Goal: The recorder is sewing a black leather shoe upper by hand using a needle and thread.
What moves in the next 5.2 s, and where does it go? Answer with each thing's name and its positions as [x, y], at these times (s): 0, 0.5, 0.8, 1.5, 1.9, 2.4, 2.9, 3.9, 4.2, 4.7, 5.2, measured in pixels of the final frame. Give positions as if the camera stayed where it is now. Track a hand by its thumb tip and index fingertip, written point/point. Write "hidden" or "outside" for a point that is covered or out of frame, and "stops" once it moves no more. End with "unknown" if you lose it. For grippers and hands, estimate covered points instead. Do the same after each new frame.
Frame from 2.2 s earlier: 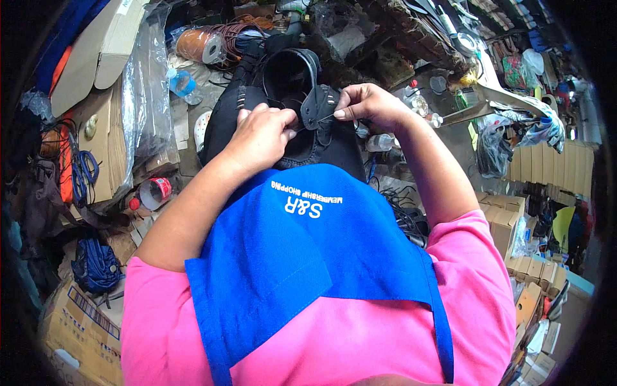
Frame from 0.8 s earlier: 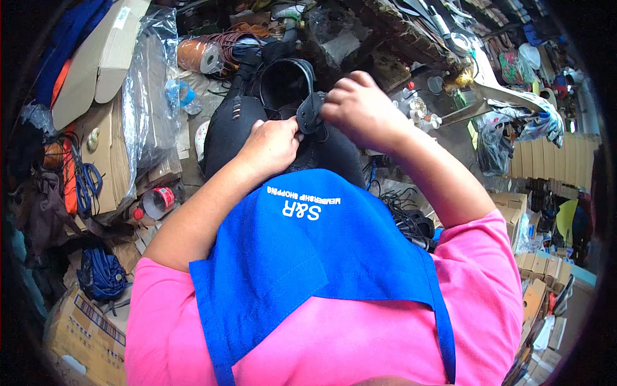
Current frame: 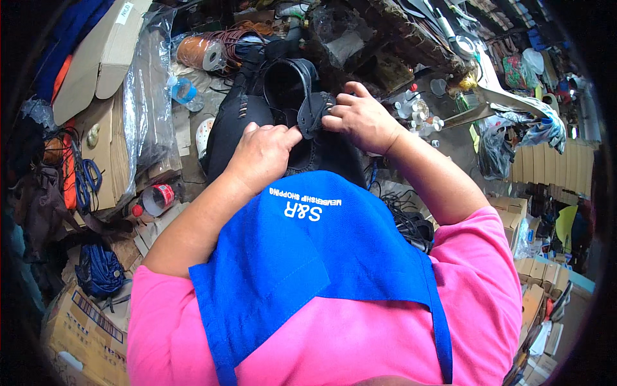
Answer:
sewing needle: hidden [363, 117] [351, 98] [340, 113] [335, 121] [322, 127] hidden hidden hidden hidden hidden
sewing needle: hidden [203, 169] [205, 121] hidden hidden hidden hidden hidden hidden hidden hidden
black thread: [297, 138] [282, 139] [281, 129] [294, 132] hidden hidden hidden hidden [277, 131] [277, 135] hidden
left hand: [283, 145]/[291, 139] [200, 174]/[203, 169] [184, 115]/[196, 117] [179, 122]/[180, 133] [306, 127]/[302, 92] [295, 137]/[303, 111] [303, 130]/[312, 121] [284, 116]/[288, 92] [227, 136]/[227, 121] [225, 133]/[211, 132] [313, 133]/[306, 106]
right hand: [339, 126]/[331, 124] [380, 121]/[380, 119] [379, 87]/[366, 86] [418, 112]/[408, 115] [342, 127]/[337, 114] [331, 131]/[329, 123] [328, 138]/[327, 131] [333, 137]/[329, 130] [382, 119]/[365, 129] [344, 155]/[358, 159] [327, 141]/[337, 133]

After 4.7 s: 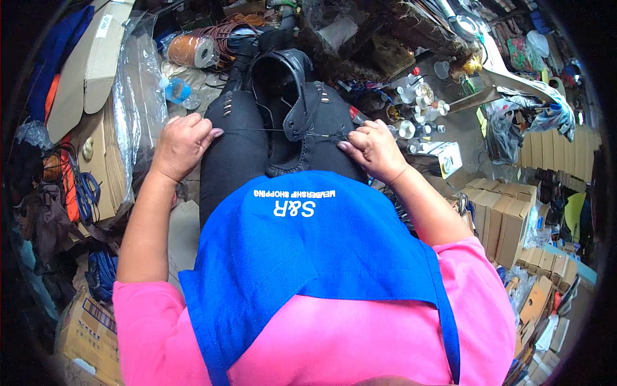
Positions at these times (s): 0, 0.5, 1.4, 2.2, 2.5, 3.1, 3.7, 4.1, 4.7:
left hand: [216, 133]/[202, 133] [307, 126]/[298, 98] [270, 140]/[275, 116] [277, 130]/[292, 111] [284, 125]/[293, 118] [280, 123]/[295, 118] [297, 127]/[299, 113] [307, 132]/[312, 115] [288, 130]/[290, 121]
right hand: [342, 147]/[358, 150] [322, 134]/[332, 125] [338, 135]/[323, 123] [341, 133]/[323, 105] [341, 131]/[321, 103] [344, 128]/[320, 103] [324, 131]/[323, 119] [319, 127]/[321, 121] [324, 108]/[315, 111]

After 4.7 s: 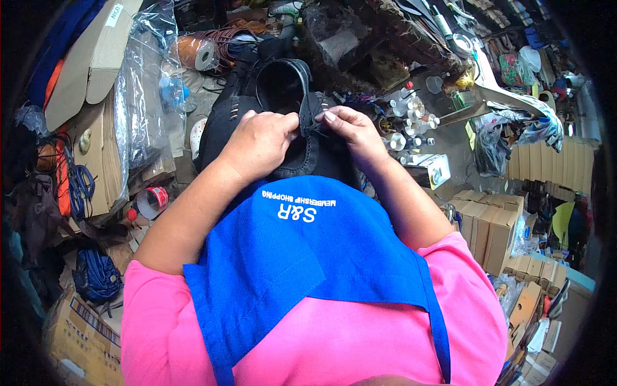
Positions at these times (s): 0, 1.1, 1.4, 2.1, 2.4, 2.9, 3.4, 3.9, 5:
black leather shoe upper: [291, 108] [289, 114] [289, 114] [308, 88] [294, 92] [244, 88] [206, 148] [211, 150] [201, 162]
sewing needle: hidden hidden hidden hidden hidden [245, 84] [347, 104] [359, 25] [194, 125]
black thread: hidden [326, 134] hidden hidden hidden hidden [263, 107] [251, 79] hidden
left hand: [289, 138]/[291, 129] [207, 151]/[194, 152] [242, 111]/[272, 79] [283, 83]/[304, 39] [283, 109]/[294, 59] [206, 94]/[199, 66] [177, 129]/[180, 125] [183, 129]/[187, 127] [180, 131]/[186, 129]
right hand: [325, 117]/[316, 120] [353, 138]/[365, 137] [379, 119]/[363, 122] [337, 109]/[348, 89] [295, 103]/[301, 87] [268, 110]/[272, 99] [353, 115]/[353, 112] [379, 17]/[370, 18] [215, 125]/[212, 122]

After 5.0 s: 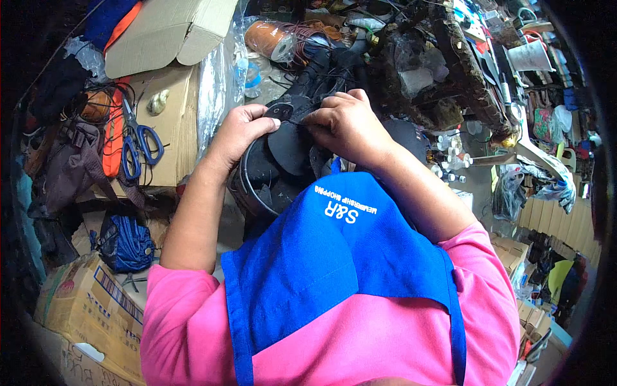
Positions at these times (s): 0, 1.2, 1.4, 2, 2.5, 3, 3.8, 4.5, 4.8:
black leather shoe upper: [281, 156] [286, 159] [285, 157] [290, 163] [294, 162] [297, 161] [325, 122] stops
sewing needle: [293, 123] [298, 128] [294, 124] hidden hidden hidden hidden hidden [329, 112]
left hand: [277, 123]/[281, 123] [284, 130]/[289, 125] [281, 127]/[290, 113] [294, 140]/[300, 127] [299, 130]/[300, 128] [304, 130]/[301, 127] [309, 140]/[313, 117] [308, 142]/[314, 119] [306, 144]/[314, 122]
right hand: [316, 130]/[311, 125] [322, 137]/[311, 128] [321, 136]/[310, 122] [327, 142]/[305, 134] [337, 138]/[328, 139] [339, 135]/[326, 132] [337, 124]/[331, 111] [336, 126]/[331, 112] [348, 129]/[339, 116]

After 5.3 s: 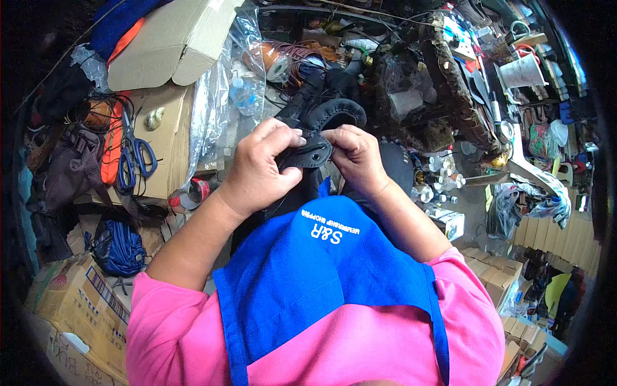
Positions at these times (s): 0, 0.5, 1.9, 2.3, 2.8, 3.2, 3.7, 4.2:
black leather shoe upper: [314, 145] [307, 147] [290, 166] [276, 175] [268, 179] [267, 177] [271, 177] [274, 179]
left hand: [289, 165]/[297, 145] [278, 162]/[288, 141] [283, 157]/[279, 142] [270, 145]/[274, 135] [269, 144]/[279, 142] [270, 142]/[280, 138] [273, 143]/[277, 140] [283, 144]/[276, 141]
right hand: [323, 150]/[320, 139] [316, 151]/[314, 139] [302, 150]/[301, 139] [308, 151]/[298, 140] [306, 148]/[294, 148] [304, 148]/[298, 147] [315, 153]/[302, 150] [313, 156]/[303, 148]

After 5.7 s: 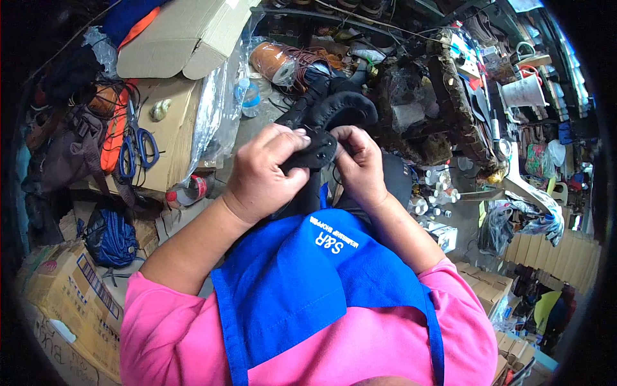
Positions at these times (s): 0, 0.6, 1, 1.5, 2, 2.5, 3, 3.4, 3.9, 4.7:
black leather shoe upper: [320, 141] [274, 163] [268, 150] [268, 149] [255, 148] [249, 153] [252, 149] [270, 159] [276, 142] [287, 84]
black thread: hidden hidden hidden hidden [312, 156] [295, 150] [325, 160] [308, 147] [328, 152] [327, 168]
left hand: [293, 162]/[304, 142] [265, 137]/[284, 136] [286, 148]/[289, 129] [290, 148]/[278, 134] [275, 145]/[268, 138] [269, 155]/[266, 156] [267, 154]/[265, 150] [271, 163]/[272, 159] [287, 106]/[275, 124] [289, 76]/[281, 78]
right hand: [326, 145]/[328, 141] [338, 161]/[335, 150] [300, 156]/[302, 154] [324, 158]/[316, 153] [353, 168]/[349, 164] [381, 111]/[360, 112] [416, 138]/[409, 147] [325, 157]/[321, 137] [387, 82]/[360, 91] [342, 171]/[333, 152]

